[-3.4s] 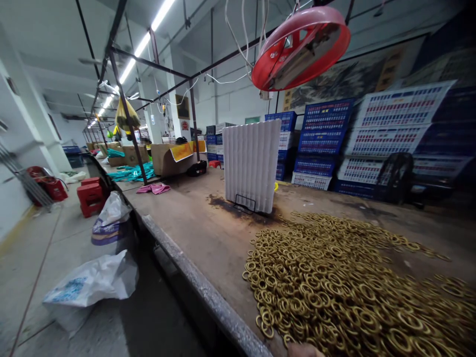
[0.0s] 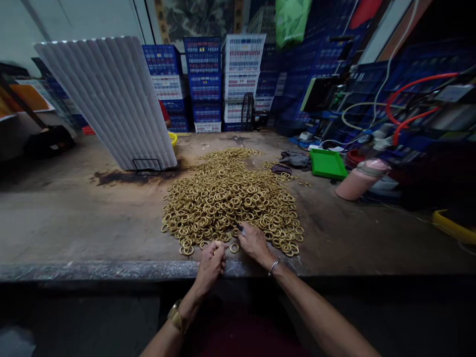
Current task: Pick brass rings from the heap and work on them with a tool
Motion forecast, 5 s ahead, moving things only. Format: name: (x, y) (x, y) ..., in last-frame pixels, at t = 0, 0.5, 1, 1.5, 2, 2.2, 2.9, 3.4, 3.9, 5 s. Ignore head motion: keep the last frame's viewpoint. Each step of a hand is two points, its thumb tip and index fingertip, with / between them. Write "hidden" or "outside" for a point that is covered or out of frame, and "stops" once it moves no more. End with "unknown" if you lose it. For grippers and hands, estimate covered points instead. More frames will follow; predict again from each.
small dark hand tool: (242, 231) (246, 233) (243, 235) (244, 234) (232, 248) (245, 237) (238, 243) (235, 246) (240, 241) (234, 231)
handful of brass rings: (220, 253) (232, 245) (230, 248) (229, 247) (223, 253) (218, 264) (213, 262) (222, 256) (224, 257) (214, 267)
left hand: (226, 245)/(227, 250) (237, 248)/(237, 240) (230, 240)/(230, 246) (229, 243)/(228, 248) (226, 244)/(227, 251) (221, 244)/(223, 248) (215, 246)/(216, 248) (222, 246)/(223, 249) (224, 248)/(225, 254) (219, 250)/(219, 251)
right hand: (241, 232)/(238, 231) (239, 237)/(239, 238) (231, 236)/(232, 241) (233, 237)/(233, 240) (235, 250)/(231, 251) (245, 241)/(241, 241) (234, 247)/(233, 246) (228, 245)/(229, 248) (230, 240)/(230, 246) (235, 234)/(236, 231)

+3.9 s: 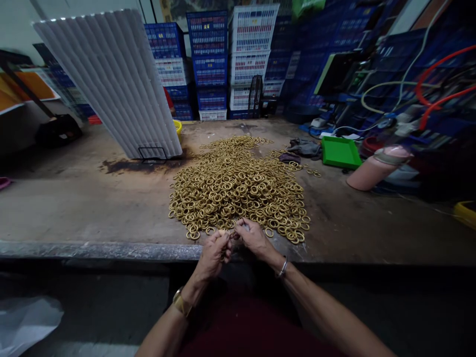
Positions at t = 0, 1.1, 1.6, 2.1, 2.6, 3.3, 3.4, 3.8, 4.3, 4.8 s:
small dark hand tool: (246, 227) (240, 218) (242, 218) (249, 221) (253, 223) (250, 223) (250, 223) (249, 223) (245, 225) (245, 232)
handful of brass rings: (231, 241) (220, 250) (220, 252) (227, 250) (235, 233) (236, 236) (235, 237) (235, 237) (231, 238) (231, 238)
left hand: (230, 233)/(231, 239) (225, 235)/(225, 236) (225, 234)/(224, 240) (232, 235)/(231, 236) (237, 229)/(239, 227) (237, 230)/(237, 234) (236, 230)/(237, 234) (236, 233)/(237, 235) (233, 233)/(233, 239) (232, 230)/(232, 237)
right hand: (236, 226)/(235, 232) (241, 221)/(241, 218) (244, 222)/(242, 217) (246, 222)/(244, 223) (241, 229)/(246, 232) (238, 224)/(243, 230) (238, 224)/(243, 230) (238, 225)/(241, 232) (235, 229)/(237, 232) (237, 231)/(238, 237)

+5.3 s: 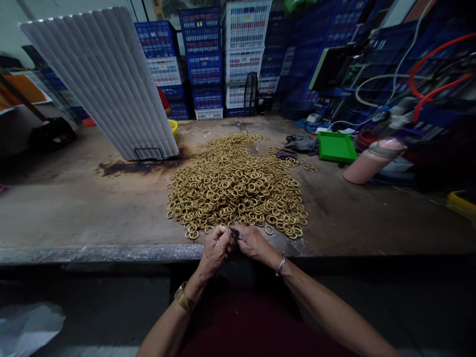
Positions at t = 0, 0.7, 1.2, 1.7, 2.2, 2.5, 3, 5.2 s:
small dark hand tool: (237, 234) (236, 229) (241, 229) (245, 233) (257, 237) (251, 251) (250, 259) (326, 221)
handful of brass rings: (228, 237) (211, 251) (220, 249) (228, 245) (246, 255) (243, 254) (242, 255) hidden
left hand: (232, 231)/(231, 240) (214, 237)/(217, 232) (224, 232)/(224, 237) (232, 241)/(234, 244) (247, 251)/(246, 260) (247, 254)/(245, 259) (247, 257)/(244, 264) unknown
right hand: (240, 237)/(235, 240) (235, 232)/(234, 228) (236, 229)/(234, 230) (235, 234)/(237, 241) (247, 240)/(248, 245) (248, 253)/(245, 256) (253, 264)/(242, 261) (320, 221)/(318, 216)

